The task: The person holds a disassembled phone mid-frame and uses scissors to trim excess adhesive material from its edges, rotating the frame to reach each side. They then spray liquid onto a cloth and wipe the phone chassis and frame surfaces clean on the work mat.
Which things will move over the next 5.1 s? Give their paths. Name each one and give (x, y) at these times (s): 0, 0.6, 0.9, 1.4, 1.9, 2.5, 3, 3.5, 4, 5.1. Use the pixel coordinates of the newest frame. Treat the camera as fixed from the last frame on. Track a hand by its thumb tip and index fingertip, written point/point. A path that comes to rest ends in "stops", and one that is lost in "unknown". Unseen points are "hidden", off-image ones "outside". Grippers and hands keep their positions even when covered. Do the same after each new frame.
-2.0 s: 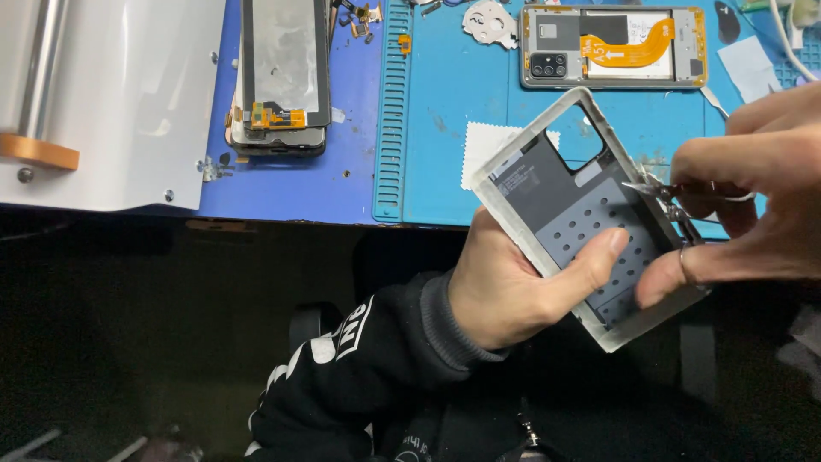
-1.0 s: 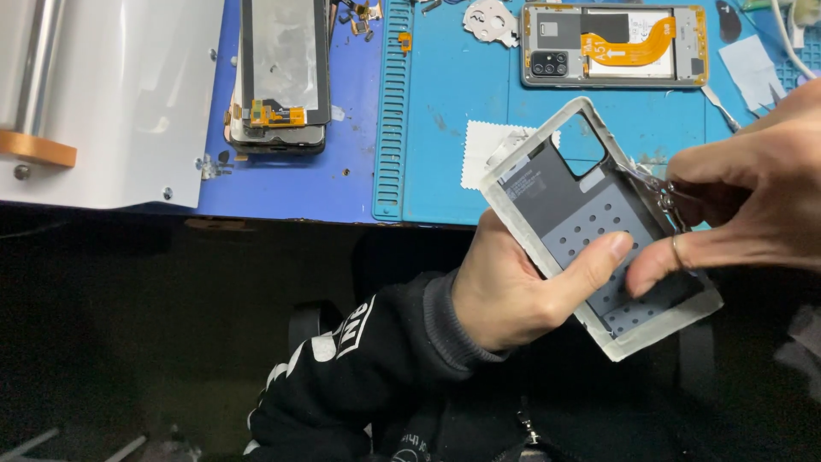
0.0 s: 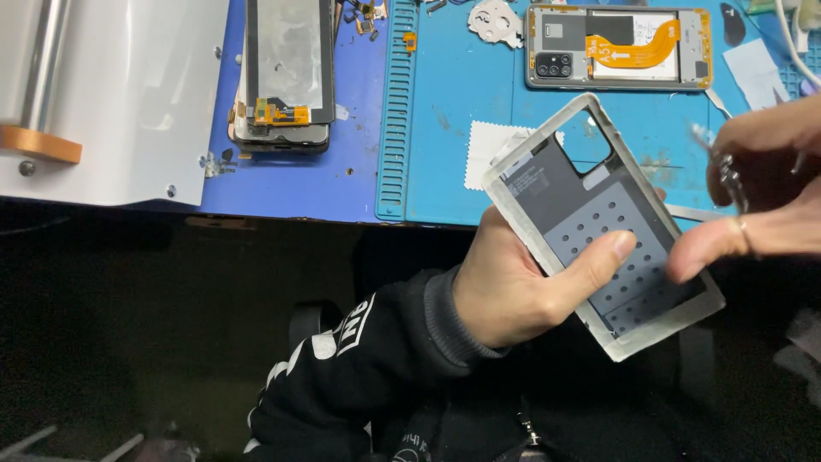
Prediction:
phone back cover with white taped edges: (603, 227) (615, 228) (621, 240) (626, 245) (629, 250) (638, 267) (627, 281) (618, 288) (618, 290) (598, 270)
small metal scissors: (727, 173) (677, 196) (684, 193) (688, 191) (689, 190) (694, 190) (730, 184) (767, 177) (798, 131) (697, 195)
left hand: (622, 246)/(632, 215) (629, 270)/(629, 248) (641, 297)/(635, 256) (644, 304)/(639, 268) (645, 312)/(641, 277) (654, 326)/(644, 283) (633, 340)/(644, 267) (634, 326)/(652, 273) (657, 328)/(662, 245) (601, 212)/(614, 179)
right hand: (695, 266)/(728, 203) (639, 284)/(672, 221) (646, 266)/(689, 226) (646, 260)/(706, 222) (644, 266)/(706, 224) (645, 275)/(712, 222) unknown

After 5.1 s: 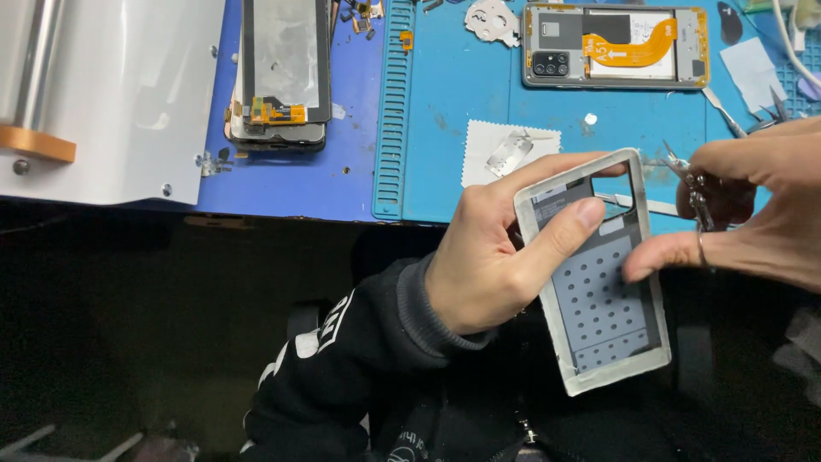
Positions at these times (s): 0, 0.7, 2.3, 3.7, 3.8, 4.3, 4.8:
phone back cover with white taped edges: (593, 272) (589, 300) (579, 309) (579, 313) (582, 312) (577, 321) (575, 319)
small metal scissors: (695, 195) (689, 217) (719, 240) (742, 242) (722, 247) (699, 255) (709, 247)
left hand: (595, 214)/(610, 180) (601, 235)/(628, 203) (611, 260)/(632, 246) (613, 265)/(628, 252) (615, 264)/(630, 251) (617, 274)/(629, 264) (612, 267)/(624, 261)
right hand: (644, 271)/(677, 208) (641, 300)/(665, 234) (723, 335)/(727, 241) (731, 332)/(721, 232) (713, 339)/(706, 238) (705, 333)/(730, 258) (725, 322)/(734, 250)

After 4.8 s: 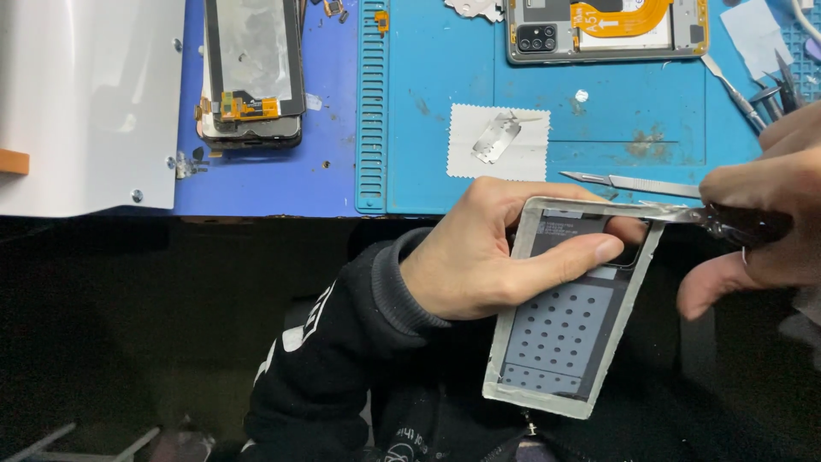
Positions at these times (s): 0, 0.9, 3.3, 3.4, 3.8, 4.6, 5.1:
phone back cover with white taped edges: (568, 308) (588, 284) (575, 322) (573, 323) (572, 323) (573, 316) (573, 317)
small metal scissors: (711, 222) (699, 204) hidden (705, 243) (695, 241) (725, 228) (707, 229)
left hand: (606, 253)/(620, 245) (611, 241)/(629, 206) (618, 275)/(631, 262) (619, 279)/(629, 265) (619, 277)/(626, 265) (620, 275)/(611, 263) (622, 269)/(618, 253)
right hand: (727, 299)/(736, 225) (661, 297)/(640, 194) unknown

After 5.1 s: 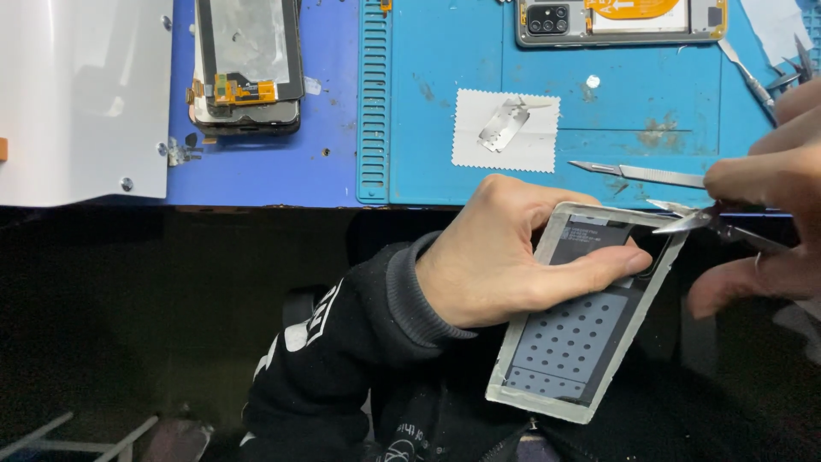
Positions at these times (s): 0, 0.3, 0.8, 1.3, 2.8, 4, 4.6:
phone back cover with white taped edges: (581, 314) (582, 313) (583, 316) (582, 317) (580, 301) (609, 288) (603, 298)
small metal scissors: (718, 225) (715, 218) (698, 225) (695, 219) (788, 132) (717, 201) (711, 210)
left hand: (634, 267)/(629, 249) (631, 271)/(625, 261) (633, 275)/(627, 261) (635, 274)/(623, 261) (628, 254)/(636, 227) (634, 242)/(646, 223) (632, 256)/(643, 237)
right hand: (730, 312)/(722, 218) (710, 278)/(709, 208) (711, 286)/(732, 198) (705, 278)/(725, 202) (745, 238)/(725, 188) (705, 275)/(702, 192) (722, 243)/(729, 193)

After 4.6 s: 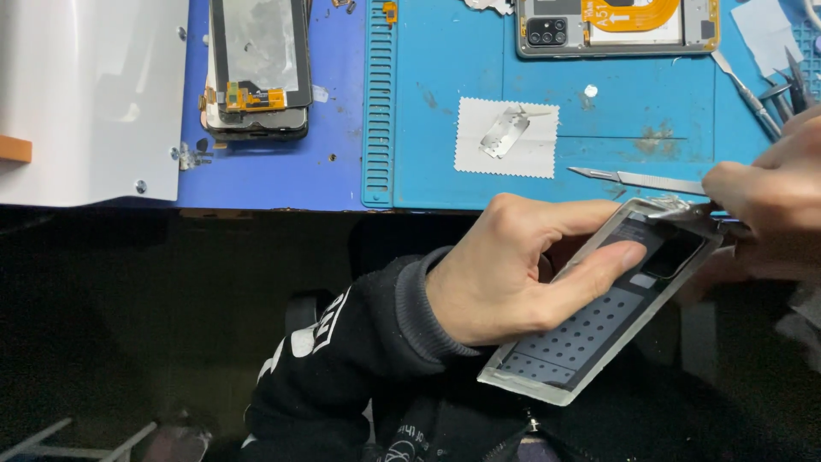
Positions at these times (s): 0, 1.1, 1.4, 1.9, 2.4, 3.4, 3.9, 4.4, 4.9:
phone back cover with white taped edges: (602, 302) (603, 306) (603, 305) (603, 289) (601, 284) (602, 301) (601, 307) (598, 321) (586, 320)
small metal scissors: (708, 218) (695, 214) (690, 209) (787, 157) (727, 230) (755, 190) (704, 216) (705, 226) (711, 232)
left hand: (629, 261)/(640, 242) (631, 270)/(640, 256) (629, 264)/(644, 246) (629, 242)/(644, 217) (629, 253)/(630, 246) (629, 264)/(657, 228) (639, 269)/(659, 242) (642, 282)/(635, 280) (633, 280)/(646, 266)
right hand: (720, 250)/(726, 201) (709, 249)/(732, 201) (690, 223)/(729, 204) (745, 218)/(719, 133) (731, 301)/(716, 212) (734, 281)/(712, 179) (717, 306)/(691, 230) (724, 311)/(717, 232) unknown

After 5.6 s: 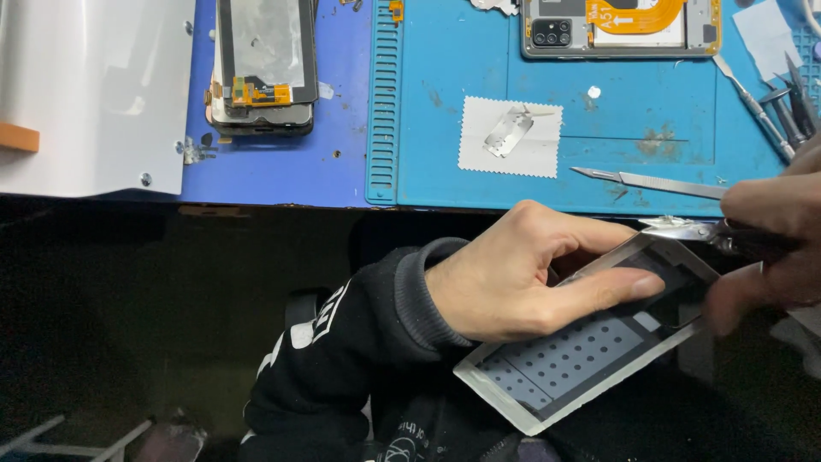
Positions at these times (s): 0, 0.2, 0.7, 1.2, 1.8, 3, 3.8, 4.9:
phone back cover with white taped edges: (590, 331) (590, 341) (586, 346) (587, 328) (577, 336) (622, 107) (533, 148) (536, 161)
small metal scissors: (721, 235) (714, 245) (723, 246) (741, 236) (699, 245) outside (722, 165) (693, 174)
left hand: (646, 291)/(641, 294) (648, 304)/(628, 314) (650, 314)/(663, 303) (641, 289)/(655, 282) (644, 305)/(655, 301) (604, 228)/(613, 132) (601, 159)/(624, 128) (607, 174)/(624, 155)
right hand: (737, 319)/(712, 240) (741, 329)/(724, 249) (748, 325)/(727, 253) (754, 338)/(732, 246) (745, 334)/(728, 249) (764, 122)/(762, 134) (658, 202)/(716, 171) (653, 198)/(704, 168)

